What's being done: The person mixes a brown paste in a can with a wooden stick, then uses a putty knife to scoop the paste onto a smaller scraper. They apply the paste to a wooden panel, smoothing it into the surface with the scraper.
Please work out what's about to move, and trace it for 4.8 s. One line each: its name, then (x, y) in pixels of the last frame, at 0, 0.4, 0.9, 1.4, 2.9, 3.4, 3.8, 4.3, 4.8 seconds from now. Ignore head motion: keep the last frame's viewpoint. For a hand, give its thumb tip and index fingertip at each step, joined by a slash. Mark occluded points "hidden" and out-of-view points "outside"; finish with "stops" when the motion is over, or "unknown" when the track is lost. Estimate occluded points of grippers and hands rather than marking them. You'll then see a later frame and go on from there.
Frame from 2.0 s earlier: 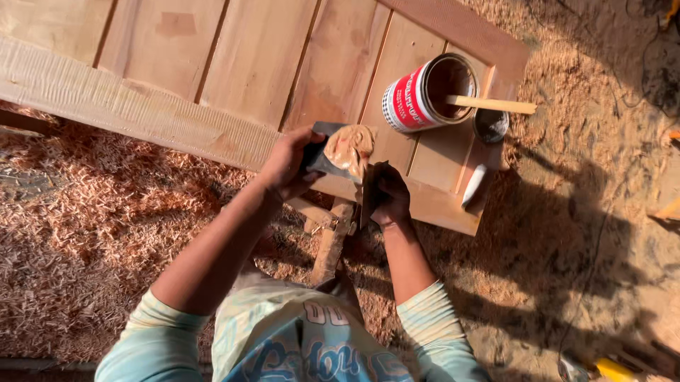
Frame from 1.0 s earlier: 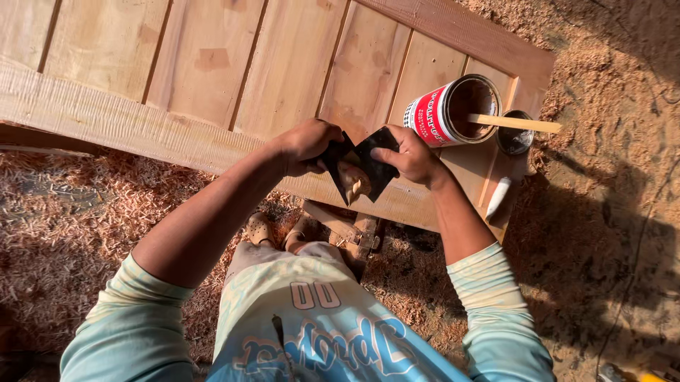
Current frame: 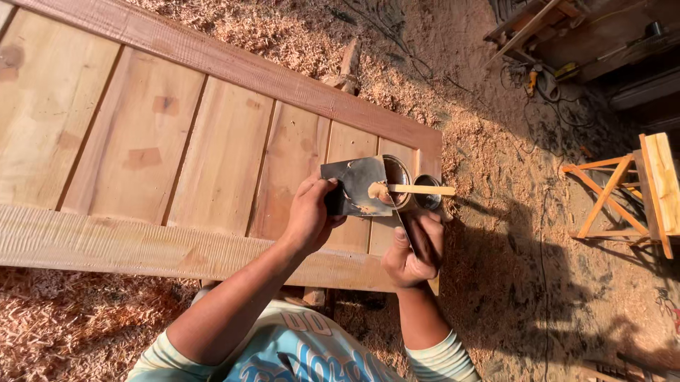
black metal scraper plate: (356, 187) (347, 188) (331, 184) (331, 195) (323, 198) (321, 194) (323, 192) (319, 194) (320, 198)
grey putty-smeared metal scraper: (407, 231) (384, 211) (396, 208) (364, 192) (353, 209) (356, 214) (369, 194) (365, 201) (373, 183)
left hand: (332, 179)/(338, 180) (321, 183)/(329, 182) (308, 176)/(317, 178) (311, 182)/(318, 190) (307, 182)/(315, 193) (302, 179)/(312, 189) (298, 179)/(308, 187) (297, 179)/(306, 188) (297, 187)/(308, 192)
right hand: (397, 224)/(404, 209) (382, 221)/(386, 212) (418, 217)/(406, 208) (374, 192)/(368, 196) (382, 199)/(359, 203) (381, 203)/(366, 206) (379, 199)/(366, 206) (374, 203)/(361, 207) (382, 196)/(374, 189)

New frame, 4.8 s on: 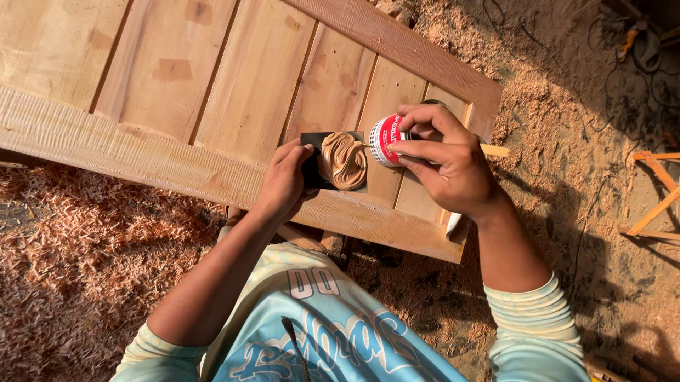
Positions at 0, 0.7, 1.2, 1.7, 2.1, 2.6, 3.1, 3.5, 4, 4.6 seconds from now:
black metal scraper plate: (333, 161) (334, 159) (332, 148) (327, 120) (338, 118) (349, 107) (378, 150) (337, 172) (264, 157) (241, 155)
grey putty-smeared metal scraper: (389, 147) (385, 186) (417, 179) (411, 130) (372, 139) (373, 125) (393, 197) (371, 235) (301, 181) (238, 146)
left hand: (309, 148)/(320, 154) (309, 150)/(316, 153) (307, 137)/(312, 142) (301, 111)/(312, 115) (319, 112)/(331, 109) (332, 98)/(335, 104) (354, 139)/(355, 145) (311, 168)/(313, 174) (243, 159)/(247, 158) (222, 150)/(232, 156)
right hand: (397, 163)/(390, 155) (404, 213)/(381, 186) (429, 172)/(427, 173) (426, 139)/(423, 130) (373, 147)/(380, 141) (367, 134)/(379, 129) (392, 226)/(392, 201) (378, 247)/(369, 240) (294, 183)/(295, 171) (259, 139)/(232, 141)

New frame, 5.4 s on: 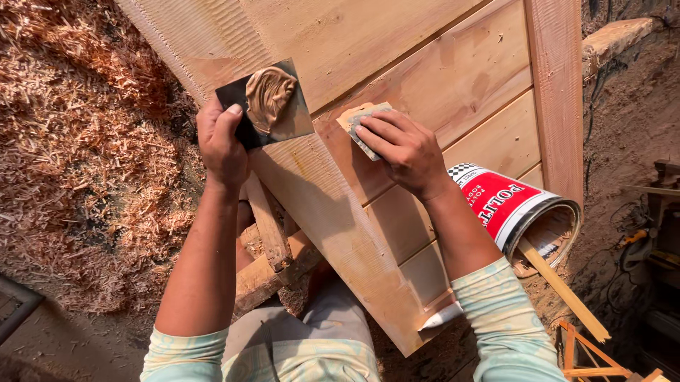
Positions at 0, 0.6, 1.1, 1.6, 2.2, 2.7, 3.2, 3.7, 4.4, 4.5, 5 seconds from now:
black metal scraper plate: (265, 104) (269, 115) (269, 113) (270, 111) (267, 113) (262, 116) (257, 118) (253, 121) stops
grey putty-smeared metal scraper: (364, 128) (362, 122) (361, 122) (365, 118) (368, 110) (371, 110) (377, 104) (384, 102) (387, 119) (387, 128) (371, 123)
left hand: (235, 108)/(250, 84) (239, 120)/(255, 97) (238, 119)/(255, 97) (239, 119)/(257, 94) (234, 121)/(251, 93) (229, 127)/(245, 96) (224, 130)/(241, 104) (220, 132)/(237, 106) stops
right hand: (375, 142)/(360, 127) (366, 139)/(355, 125) (366, 140)/(355, 129) (371, 137)/(359, 126) (375, 130)/(360, 119) (378, 127)/(365, 117) (384, 123)/(370, 114) (390, 116)/(376, 110) (391, 137)/(378, 127) (392, 145)/(379, 135) (376, 138)/(367, 120)

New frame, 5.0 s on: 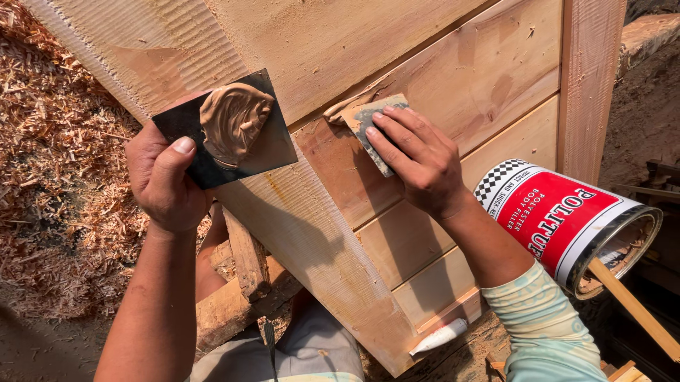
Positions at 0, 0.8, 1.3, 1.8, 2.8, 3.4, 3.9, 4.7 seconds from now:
black metal scraper plate: (226, 129) (237, 131) (237, 130) (283, 147) (214, 96) (221, 104) (221, 102) (214, 105)
grey putty-smeared metal scraper: (378, 132) (365, 143) (349, 154) (382, 177) (350, 150) (348, 144) (349, 151) (384, 170)
left hand: (184, 146)/(207, 109) (194, 146)/(214, 104) (192, 148)/(215, 107) (252, 141)/(276, 121) (165, 115)/(190, 94) (171, 120)/(201, 109) (168, 121)/(201, 102) (163, 120)/(199, 93)
right hand: (383, 150)/(373, 128) (366, 162)/(352, 139) (350, 180)/(335, 153) (395, 192)/(380, 173) (349, 172)/(338, 153) (344, 169)/(333, 150) (349, 176)/(336, 159) (383, 195)/(376, 177)

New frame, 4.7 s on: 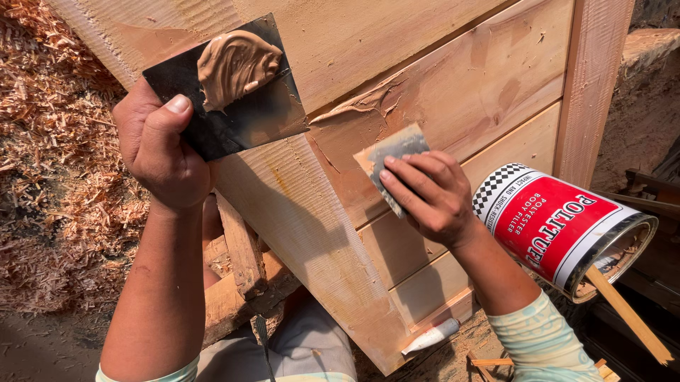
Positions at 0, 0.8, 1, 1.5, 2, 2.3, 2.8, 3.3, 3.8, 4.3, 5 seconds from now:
black metal scraper plate: (228, 88) (223, 88) (225, 89) (224, 91) (275, 111) (346, 156) (280, 53) (261, 77) stops
grey putty-smeared metal scraper: (394, 166) (370, 127) (372, 131) (380, 155) (405, 190) (400, 172) (387, 165) (406, 114) (389, 169) (425, 115) (380, 143)
left hand: (175, 102)/(212, 75) (169, 106)/(192, 75) (166, 109)/(198, 73) (167, 108)/(203, 70) (237, 109)/(263, 82) (323, 135)/(334, 142) (236, 46)/(257, 60) (206, 88)/(224, 80) (195, 86)/(231, 68) (196, 87)/(231, 68) (200, 90)/(232, 65)
right hand: (391, 190)/(385, 172) (371, 152)/(361, 135) (371, 155)/(360, 140) (380, 179)/(369, 163) (419, 206)/(402, 186) (423, 184)/(408, 167) (406, 181)/(389, 163) (412, 132)/(401, 114) (393, 191)/(377, 167) (438, 132)/(432, 105) (375, 161)/(367, 134)

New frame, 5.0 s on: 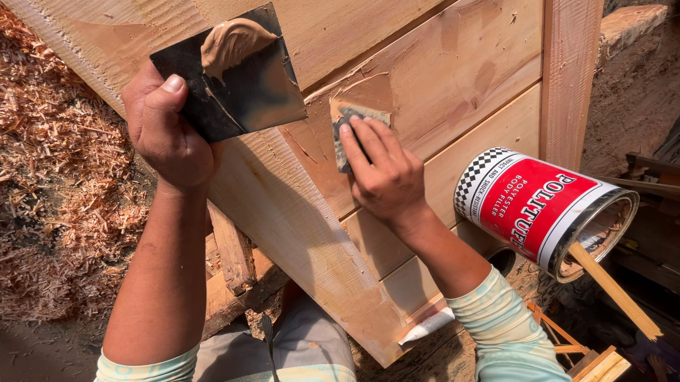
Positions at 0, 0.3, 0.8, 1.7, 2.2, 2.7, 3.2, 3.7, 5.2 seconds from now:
black metal scraper plate: (232, 74) (232, 76) (240, 71) (234, 74) (239, 81) (322, 164) (205, 58) (191, 67) (192, 63)
grey putty-smeared metal scraper: (359, 132) (342, 175) (340, 142) (362, 179) (391, 152) (384, 171) (371, 151) (349, 130) (348, 116)
left hand: (173, 86)/(204, 60) (171, 85)/(201, 59) (186, 83)/(194, 71) (176, 89)/(198, 69) (189, 93)/(200, 80) (307, 130)/(302, 148) (142, 38)/(155, 52) (122, 62)/(152, 69) (122, 64)/(153, 69)
right hand: (356, 150)/(345, 124) (339, 193)/(329, 169) (350, 165)/(333, 138) (368, 203)/(354, 186) (396, 170)/(384, 141) (400, 182)/(384, 166) (390, 166)/(367, 146) (352, 153)/(335, 136) (357, 139)/(339, 124)

